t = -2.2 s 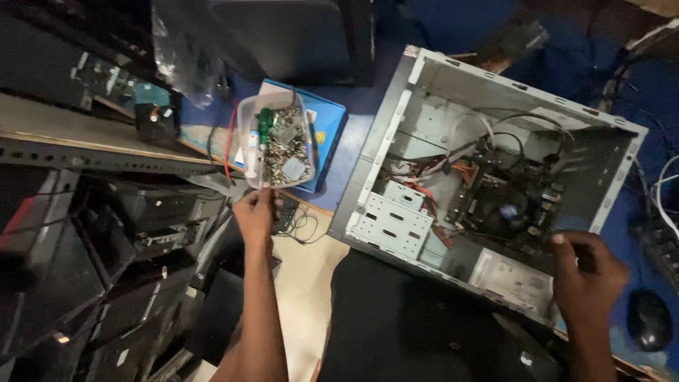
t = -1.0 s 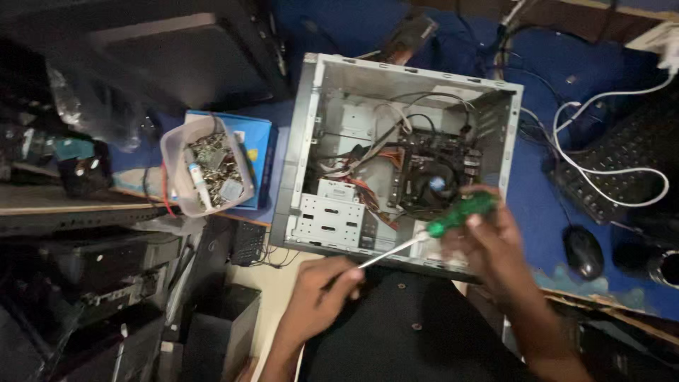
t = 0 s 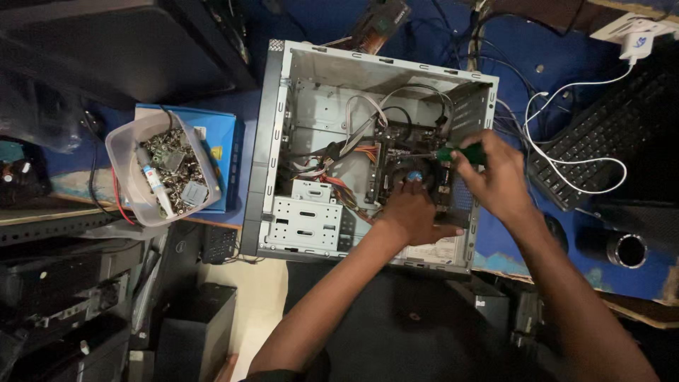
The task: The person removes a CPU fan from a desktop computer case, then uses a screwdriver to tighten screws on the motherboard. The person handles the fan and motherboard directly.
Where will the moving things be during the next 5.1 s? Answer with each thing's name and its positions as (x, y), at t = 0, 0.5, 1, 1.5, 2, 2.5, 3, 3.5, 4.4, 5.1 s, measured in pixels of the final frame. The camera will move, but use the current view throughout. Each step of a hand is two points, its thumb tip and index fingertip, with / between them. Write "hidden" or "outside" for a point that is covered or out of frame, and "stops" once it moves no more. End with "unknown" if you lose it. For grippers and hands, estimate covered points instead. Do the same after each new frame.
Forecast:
green-handled screwdriver: (446, 155) (432, 150) (425, 148) (426, 130) hidden hidden hidden (485, 146) (474, 208) (471, 205)
left hand: (460, 236)/(423, 195) (460, 234)/(441, 203) (470, 235)/(450, 198) (465, 231)/(444, 196) (467, 228)/(444, 200) (475, 228)/(449, 197) (481, 230)/(454, 196) (461, 214)/(448, 195) (404, 192)/(416, 181) (399, 191)/(421, 182)
right hand: (456, 155)/(466, 145) (433, 160)/(435, 145) (425, 159)/(435, 127) (455, 144)/(429, 126) (436, 144)/(435, 128) (447, 143)/(447, 133) (452, 135)/(436, 122) (479, 159)/(487, 127) (479, 223)/(486, 206) (470, 222)/(482, 196)

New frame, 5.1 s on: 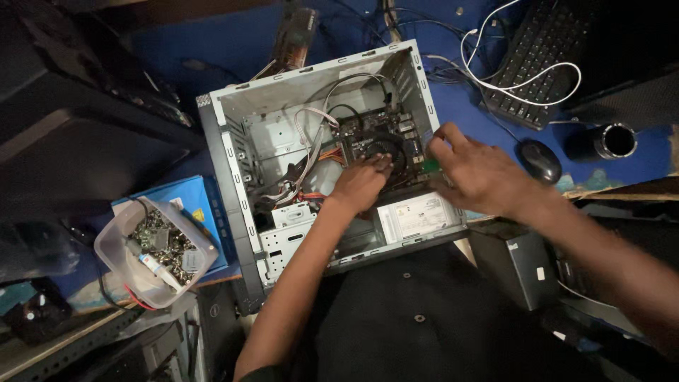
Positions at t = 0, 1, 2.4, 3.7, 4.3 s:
green-handled screwdriver: (429, 167) (428, 171) (405, 187) (383, 183) (378, 180)
left hand: (373, 180)/(389, 164) (377, 171)/(385, 161) (378, 167)/(389, 163) stops
right hand: (431, 183)/(432, 155) (438, 184)/(425, 165) (422, 196)/(420, 176) (387, 195)/(384, 172) (398, 198)/(367, 173)

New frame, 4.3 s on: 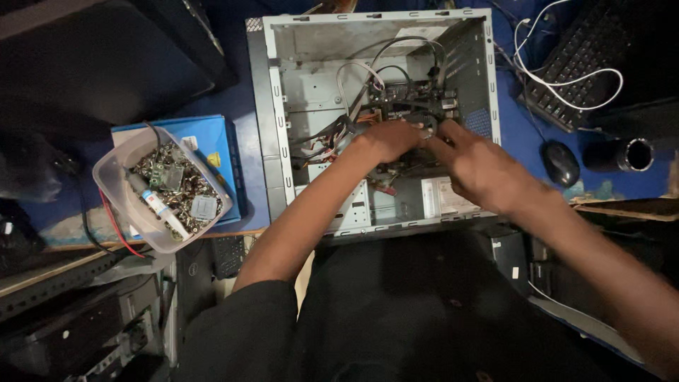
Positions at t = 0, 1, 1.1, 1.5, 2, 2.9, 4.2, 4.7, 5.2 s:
green-handled screwdriver: (435, 146) (440, 153) (429, 159) (433, 155) (438, 150) (507, 100) (492, 82) (474, 88) (478, 89)
left hand: (422, 138)/(433, 137) (430, 144)/(426, 139) (426, 145)/(428, 140) (429, 145)/(427, 139) (413, 137)/(422, 133) (416, 122)/(438, 103) (432, 124)/(443, 104) (472, 107)/(472, 91) (470, 101)/(478, 83)
right hand: (453, 168)/(425, 137) (443, 164)/(455, 138) (444, 171)/(445, 138) (439, 163)/(454, 141) (449, 151)/(465, 135) (521, 100)/(537, 92) (509, 104)/(497, 71) (504, 108)/(497, 73) (498, 105)/(496, 73)

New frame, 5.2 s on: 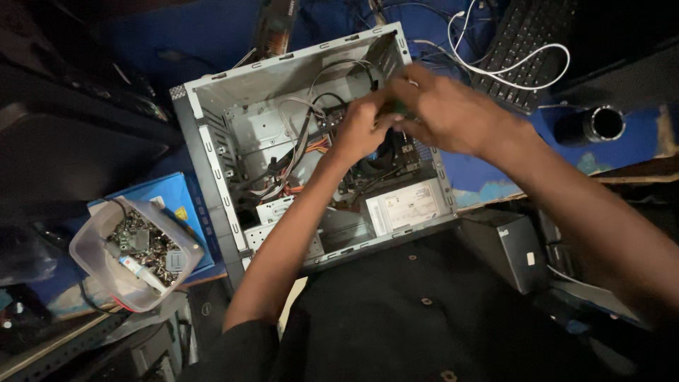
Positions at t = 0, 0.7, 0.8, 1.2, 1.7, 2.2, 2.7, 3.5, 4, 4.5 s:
right hand: (405, 125)/(397, 95) (406, 112)/(410, 81) (404, 107)/(417, 82) (404, 103)/(408, 87) (400, 104)/(399, 88) (401, 121)/(390, 93) (409, 114)/(402, 90) (395, 121)/(391, 100) (394, 115)/(396, 96) (395, 109)/(407, 91)

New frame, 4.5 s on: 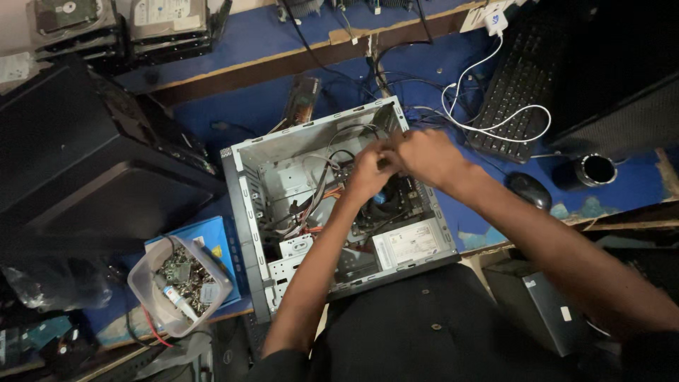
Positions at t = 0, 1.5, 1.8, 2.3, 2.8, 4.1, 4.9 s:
green-handled screwdriver: (384, 160) (383, 162) (389, 157) (388, 151) (389, 160) (344, 168) (334, 174)
left hand: (395, 165)/(392, 149) (398, 166)/(394, 151) (398, 170)/(400, 157) (397, 165)/(397, 156) (400, 168)/(402, 158) (358, 173)/(354, 164) (348, 184)/(347, 175)
right hand: (391, 161)/(399, 146) (393, 161)/(402, 149) (394, 162)/(389, 146) (394, 160)/(387, 143) (391, 154)/(405, 142) (357, 172)/(347, 161) (353, 178)/(344, 173)

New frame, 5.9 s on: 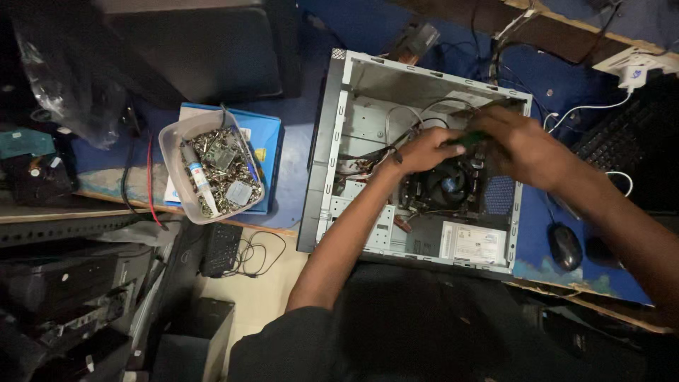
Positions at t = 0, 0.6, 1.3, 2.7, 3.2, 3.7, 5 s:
green-handled screwdriver: (462, 140) (446, 132) (542, 179) (512, 195) (503, 196) (501, 195) (533, 215)
left hand: (461, 152)/(467, 142) (450, 149)/(450, 128) (449, 180)/(469, 150) (440, 197)/(461, 167) (442, 198)/(462, 169) (445, 190)/(464, 168) (432, 143)/(439, 128)
right hand: (486, 158)/(466, 131) (457, 142)/(454, 114) (552, 180)/(565, 163) (529, 202)/(544, 192) (517, 211)/(528, 197) (511, 209)/(513, 194) (531, 237)/(542, 234)

